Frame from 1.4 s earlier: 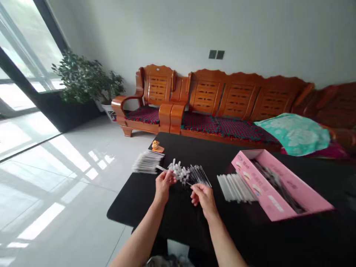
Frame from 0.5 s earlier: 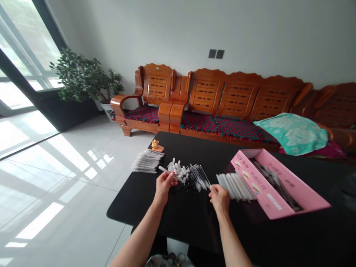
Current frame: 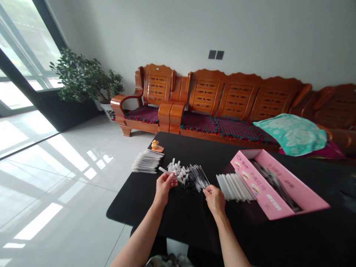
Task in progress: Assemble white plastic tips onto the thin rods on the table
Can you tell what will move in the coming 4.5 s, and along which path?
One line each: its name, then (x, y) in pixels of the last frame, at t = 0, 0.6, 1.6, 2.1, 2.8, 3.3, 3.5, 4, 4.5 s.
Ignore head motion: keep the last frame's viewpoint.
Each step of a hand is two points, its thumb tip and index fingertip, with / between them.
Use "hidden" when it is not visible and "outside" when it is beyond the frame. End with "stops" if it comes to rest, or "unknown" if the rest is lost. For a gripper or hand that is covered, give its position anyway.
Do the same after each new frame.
white pen barrel: (166, 172) (171, 175) (183, 190) (183, 188) (235, 184) hidden hidden hidden hidden
white pen barrel: hidden hidden hidden hidden hidden hidden (145, 172) (141, 179) (165, 188)
small white pen cap: hidden hidden hidden (169, 168) (175, 173) (166, 172) (163, 178) stops
left hand: (175, 174)/(175, 175) (178, 176)/(178, 176) (182, 176)/(187, 181) (167, 165)/(172, 169) (179, 176)/(180, 174) (164, 173)/(166, 171) (152, 173)/(154, 171) (154, 179)/(155, 180) (177, 191)/(178, 194)
right hand: (206, 190)/(206, 193) (201, 185)/(202, 191) (185, 188)/(180, 196) (181, 184)/(179, 192) (235, 183)/(235, 183) (223, 180)/(223, 182) (216, 184)/(217, 183) (196, 188)/(195, 187) (181, 188)/(181, 197)

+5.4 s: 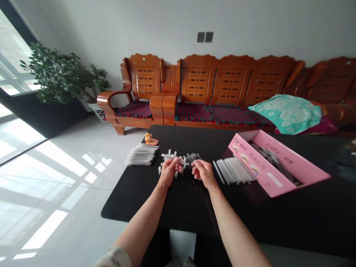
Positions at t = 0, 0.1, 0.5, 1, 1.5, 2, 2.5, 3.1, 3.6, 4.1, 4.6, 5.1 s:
white pen barrel: (172, 159) (172, 158) (174, 158) (174, 158) (174, 157) (174, 157) (175, 158) (168, 156) (171, 156) (163, 156) (167, 156) (173, 160)
thin pen refill rod: hidden hidden hidden hidden hidden hidden hidden (194, 164) (193, 162) (200, 163) (229, 156) (205, 164)
left hand: (178, 158)/(181, 159) (178, 158)/(181, 159) (179, 159)/(182, 160) (178, 158)/(181, 159) (179, 159)/(182, 159) (179, 159)/(182, 159) (179, 159)/(182, 159) (174, 156)/(177, 157) (177, 158)/(179, 158) (166, 155)/(169, 155) (173, 156)/(174, 156) (178, 160)/(179, 159)
right hand: (195, 160)/(192, 165) (196, 161)/(193, 166) (193, 164)/(191, 168) (191, 165)/(191, 165) (192, 166)/(190, 168) (191, 167)/(191, 165) (191, 167)/(190, 169) (195, 166)/(195, 167) (196, 165)/(191, 165) (201, 165)/(200, 166) (240, 167)/(238, 167) (213, 168)/(211, 168)

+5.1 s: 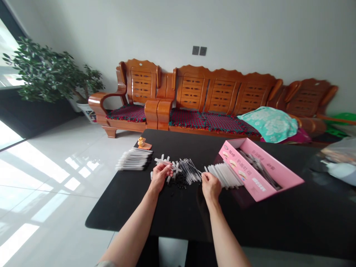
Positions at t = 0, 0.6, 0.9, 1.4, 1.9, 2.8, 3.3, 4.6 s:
white pen barrel: (165, 165) (175, 175) (180, 187) (179, 179) (175, 182) (175, 184) (177, 187) (229, 169)
left hand: (171, 166)/(172, 164) (168, 164)/(172, 164) (174, 169)/(178, 170) (175, 168)/(178, 171) (170, 172)/(173, 174) (171, 173)/(175, 176) (174, 175)/(178, 178) (169, 175)/(170, 170)
right hand: (204, 174)/(202, 174) (181, 179)/(180, 185) (179, 180)/(173, 185) (181, 181)/(178, 189) (175, 184)/(175, 192) (177, 183)/(171, 193) (179, 185)/(173, 196) (229, 172)/(230, 171)

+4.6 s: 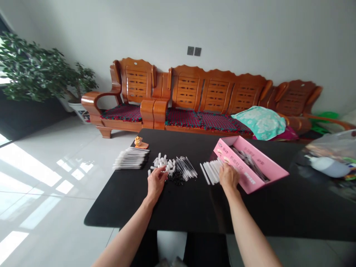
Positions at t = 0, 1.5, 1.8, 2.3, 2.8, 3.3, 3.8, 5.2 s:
white pen barrel: hidden hidden hidden hidden hidden (143, 171) (153, 179) (155, 170)
left hand: (166, 172)/(167, 168) (138, 169)/(140, 162) (138, 171)/(139, 165) (139, 170)/(141, 166) (139, 171)/(141, 170) (153, 169)/(155, 169) (168, 179)/(170, 183) (159, 168)/(160, 171)
right hand: (223, 168)/(224, 167) (191, 174)/(190, 175) (191, 174)/(190, 175) (191, 174)/(190, 175) (191, 174)/(190, 175) (189, 174)/(187, 175) (172, 177)/(170, 182) (172, 178)/(169, 182)

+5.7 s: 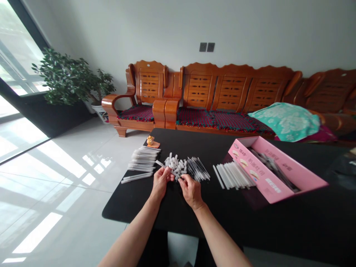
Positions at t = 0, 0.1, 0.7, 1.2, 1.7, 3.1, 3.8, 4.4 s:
thin pen refill rod: hidden hidden hidden hidden hidden (193, 170) (181, 177) (193, 167)
right hand: (181, 179)/(180, 179) (183, 178)/(180, 181) (179, 178)/(181, 177) (181, 178)/(180, 179) (182, 178)/(181, 179) (196, 176)/(196, 177) (184, 180)/(183, 181) (195, 173)/(193, 171)

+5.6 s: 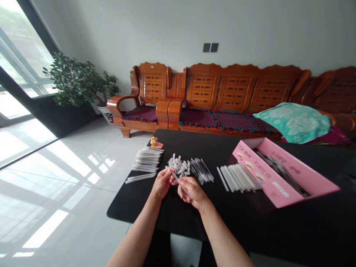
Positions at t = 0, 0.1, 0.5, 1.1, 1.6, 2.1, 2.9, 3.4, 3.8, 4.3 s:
white pen barrel: (179, 182) (179, 181) (180, 176) (192, 181) (228, 176) hidden hidden hidden hidden hidden
white pen barrel: (141, 176) (141, 176) (141, 176) (141, 176) (141, 176) (141, 176) (142, 179) (154, 173) (173, 166) (176, 171)
small white pen cap: hidden hidden (174, 171) (169, 166) (169, 171) (168, 170) hidden hidden hidden hidden
left hand: (171, 170)/(175, 171) (172, 170)/(175, 172) (174, 166)/(176, 168) (169, 165)/(168, 165) (172, 173)/(171, 172) (169, 173)/(171, 173) (155, 177)/(157, 177) (161, 175)/(164, 173) (181, 175)/(187, 173) (179, 172)/(180, 173)
right hand: (179, 178)/(172, 185) (179, 179)/(173, 185) (181, 177)/(178, 183) (192, 181)/(189, 181) (229, 175)/(230, 178) (200, 172)/(198, 173) (199, 174)/(197, 176) (198, 174)/(196, 176) (193, 177)/(190, 178) (193, 177)/(191, 176)

